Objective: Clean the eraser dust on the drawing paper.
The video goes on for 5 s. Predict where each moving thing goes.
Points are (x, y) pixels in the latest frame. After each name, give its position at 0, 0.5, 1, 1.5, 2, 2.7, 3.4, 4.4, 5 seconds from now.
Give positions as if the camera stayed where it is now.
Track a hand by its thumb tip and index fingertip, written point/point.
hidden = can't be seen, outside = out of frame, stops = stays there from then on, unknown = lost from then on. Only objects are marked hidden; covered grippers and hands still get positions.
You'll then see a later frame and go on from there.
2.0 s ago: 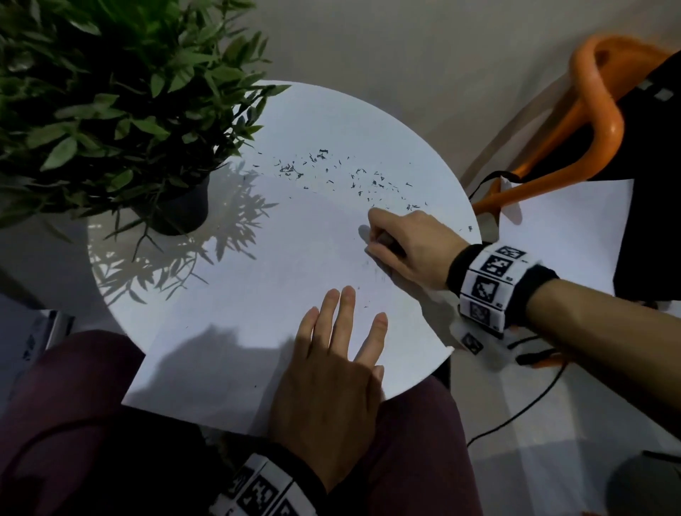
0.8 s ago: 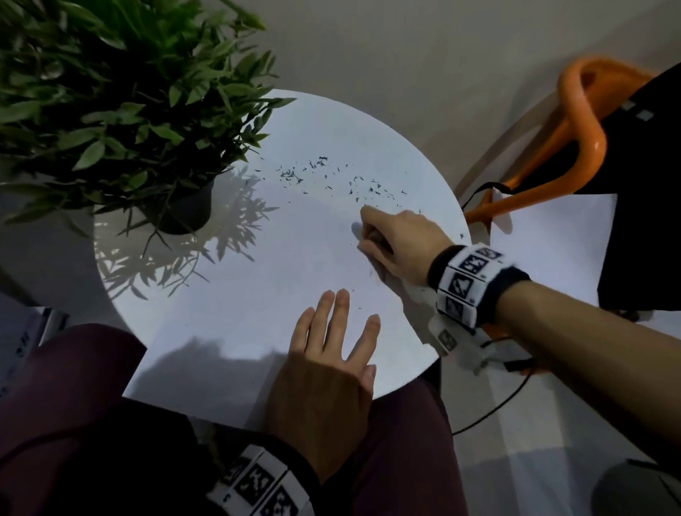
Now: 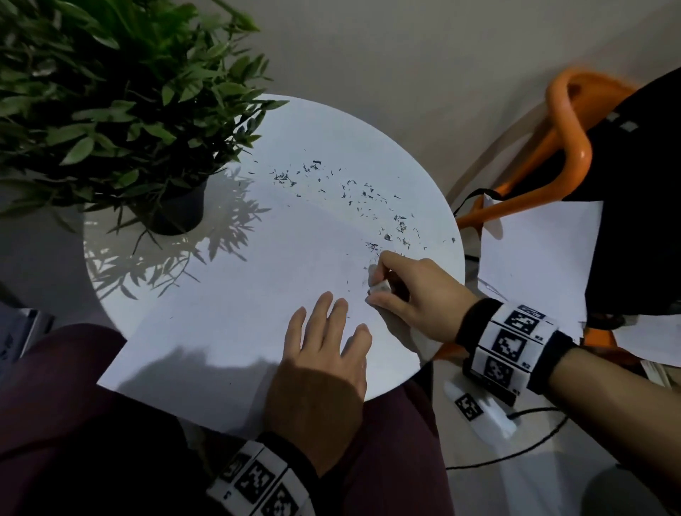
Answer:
small eraser: (380, 286) (371, 277) (367, 253) (366, 260) (370, 255) (388, 272) (384, 216) (395, 220) (410, 219)
left hand: (349, 355)/(349, 337) (367, 354)/(353, 312) (374, 355)/(362, 315) (377, 355)/(362, 314) (377, 357)/(361, 313) (347, 332)/(355, 278) (316, 339)/(305, 230) (311, 348)/(340, 245) (300, 367)/(352, 253)
right hand: (367, 295)/(381, 286) (367, 284)/(381, 292) (381, 266)/(378, 266) (372, 265)/(377, 269) (375, 259)/(382, 262) (394, 266)/(386, 287) (385, 215)/(376, 232) (397, 218)/(391, 235) (414, 216)/(403, 233)

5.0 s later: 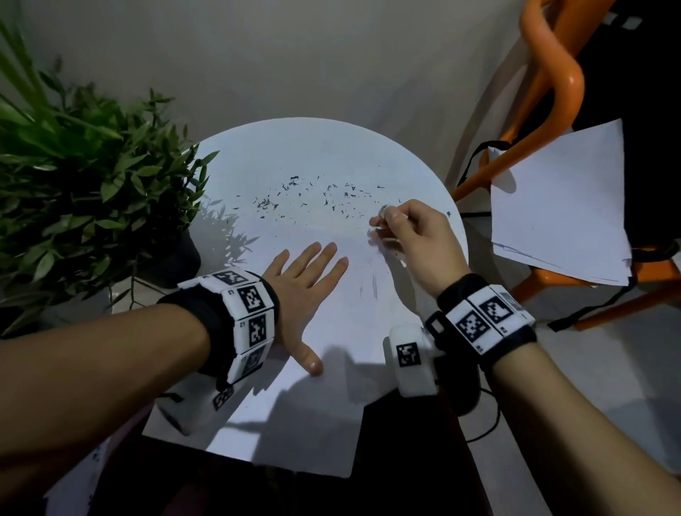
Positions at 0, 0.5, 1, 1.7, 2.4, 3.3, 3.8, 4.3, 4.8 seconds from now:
small eraser: (384, 213) (377, 274) (378, 273) (379, 281) (375, 288) (363, 288) (369, 264) (365, 303) (372, 251)
left hand: (317, 376)/(343, 257) (323, 365)/(355, 260) (337, 346)/(375, 250) (337, 344)/(373, 250) (339, 342)/(375, 250) (341, 344)/(369, 243) (345, 343)/(374, 248) (344, 345)/(369, 239) (381, 319)/(364, 273)
right hand: (388, 209)/(382, 228) (374, 269)/(381, 272) (375, 276)/(382, 280) (379, 288)/(387, 292) (372, 293)/(379, 297) (363, 293)/(368, 292) (363, 264)/(371, 264) (361, 309)/(371, 309) (368, 251)/(381, 256)

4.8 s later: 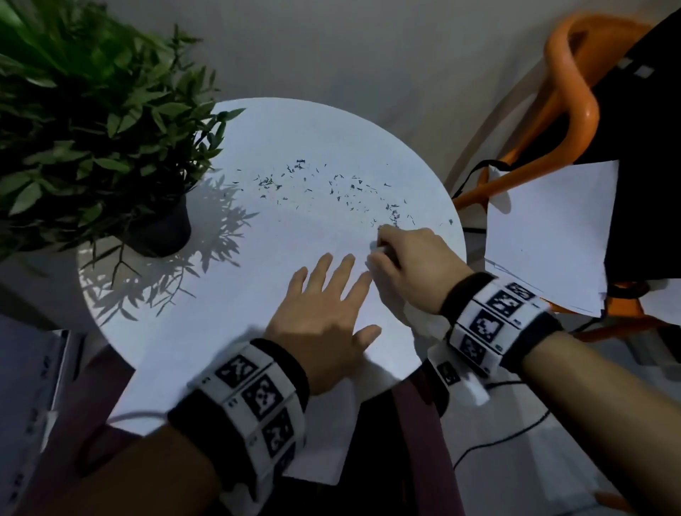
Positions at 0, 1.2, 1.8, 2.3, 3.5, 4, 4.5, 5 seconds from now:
small eraser: (376, 250) (379, 241) (372, 258) (375, 258) (361, 241) (378, 218) (396, 189) (372, 250)
left hand: (377, 321)/(363, 271) (365, 321)/(368, 283) (365, 319)/(367, 285) (365, 319)/(369, 282) (364, 318)/(368, 283) (363, 321)/(368, 285) (356, 314)/(353, 293) (343, 313)/(359, 292)
right hand: (372, 250)/(384, 256) (382, 247)/(389, 245) (369, 263)/(384, 262) (377, 267)/(384, 262) (362, 242)/(373, 242) (379, 218)/(392, 220) (402, 179)/(391, 201) (379, 235)/(370, 257)

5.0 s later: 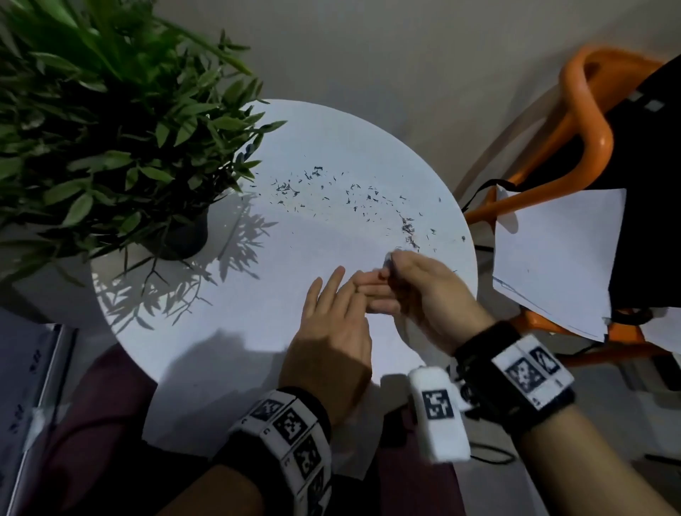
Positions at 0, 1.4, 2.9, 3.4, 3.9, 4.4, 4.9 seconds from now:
small eraser: (389, 262) (380, 281) (312, 283) (272, 283) (265, 304) (317, 276) (235, 307)
white drawing paper sheet: (289, 328) (290, 332) (300, 344) stops
left hand: (356, 324)/(371, 303) (215, 260)/(227, 241) (228, 309)/(250, 252) (254, 281)/(280, 249) (257, 279)/(286, 250) (238, 258)/(273, 238) (251, 265)/(273, 249)
right hand: (397, 248)/(387, 269) (389, 274)/(375, 292) (320, 279)/(313, 297) (272, 286)/(281, 288) (265, 304)/(270, 309) (324, 270)/(323, 283) (235, 310)/(242, 315)

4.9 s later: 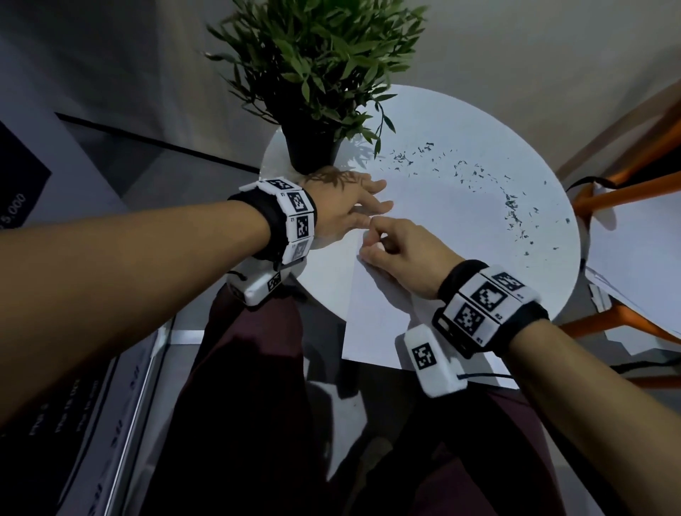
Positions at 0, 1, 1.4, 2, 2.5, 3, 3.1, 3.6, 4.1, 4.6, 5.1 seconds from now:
small eraser: (365, 245) (364, 252) (408, 245) (431, 191) (450, 273) (442, 292) (496, 252) (504, 258) (420, 209) (410, 160) (438, 160)
left hand: (374, 217)/(388, 207) (368, 213)/(390, 201) (375, 214)/(388, 196) (375, 197)/(380, 199) (383, 226)/(390, 194) (380, 225)/(386, 193) (378, 226)/(385, 195) (393, 224)/(381, 201) (400, 285)/(375, 249) (399, 278)/(374, 249) (402, 276)/(375, 249)
right hand: (364, 248)/(371, 251) (365, 253)/(371, 259) (412, 240)/(406, 248) (428, 199)/(421, 204) (450, 275)/(439, 284) (449, 287)/(438, 293) (495, 258)/(492, 263) (512, 260)/(500, 264) (422, 205)/(418, 212) (414, 159)/(406, 170) (442, 155)/(437, 169)

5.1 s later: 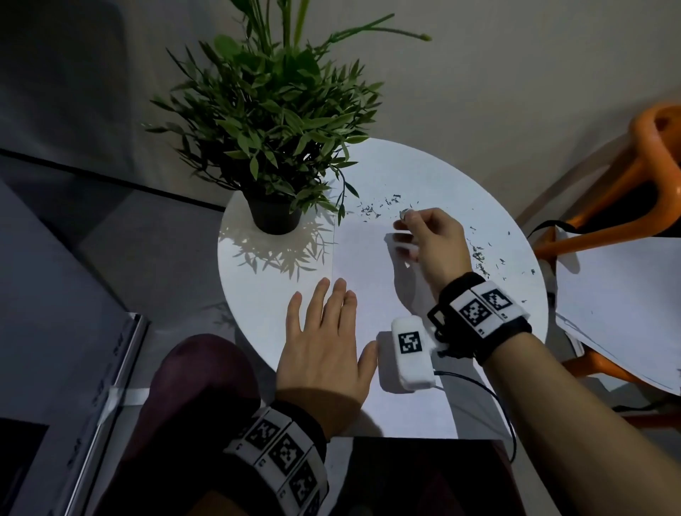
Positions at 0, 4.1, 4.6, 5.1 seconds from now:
small eraser: (404, 216) (338, 306) (356, 356) (398, 283)
left hand: (371, 338)/(344, 306) (334, 267)/(348, 239) (331, 257)/(341, 237) (345, 248)/(353, 217)
right hand: (407, 212)/(403, 225) (336, 314)/(346, 318) (365, 344)/(351, 358) (405, 287)/(403, 288)

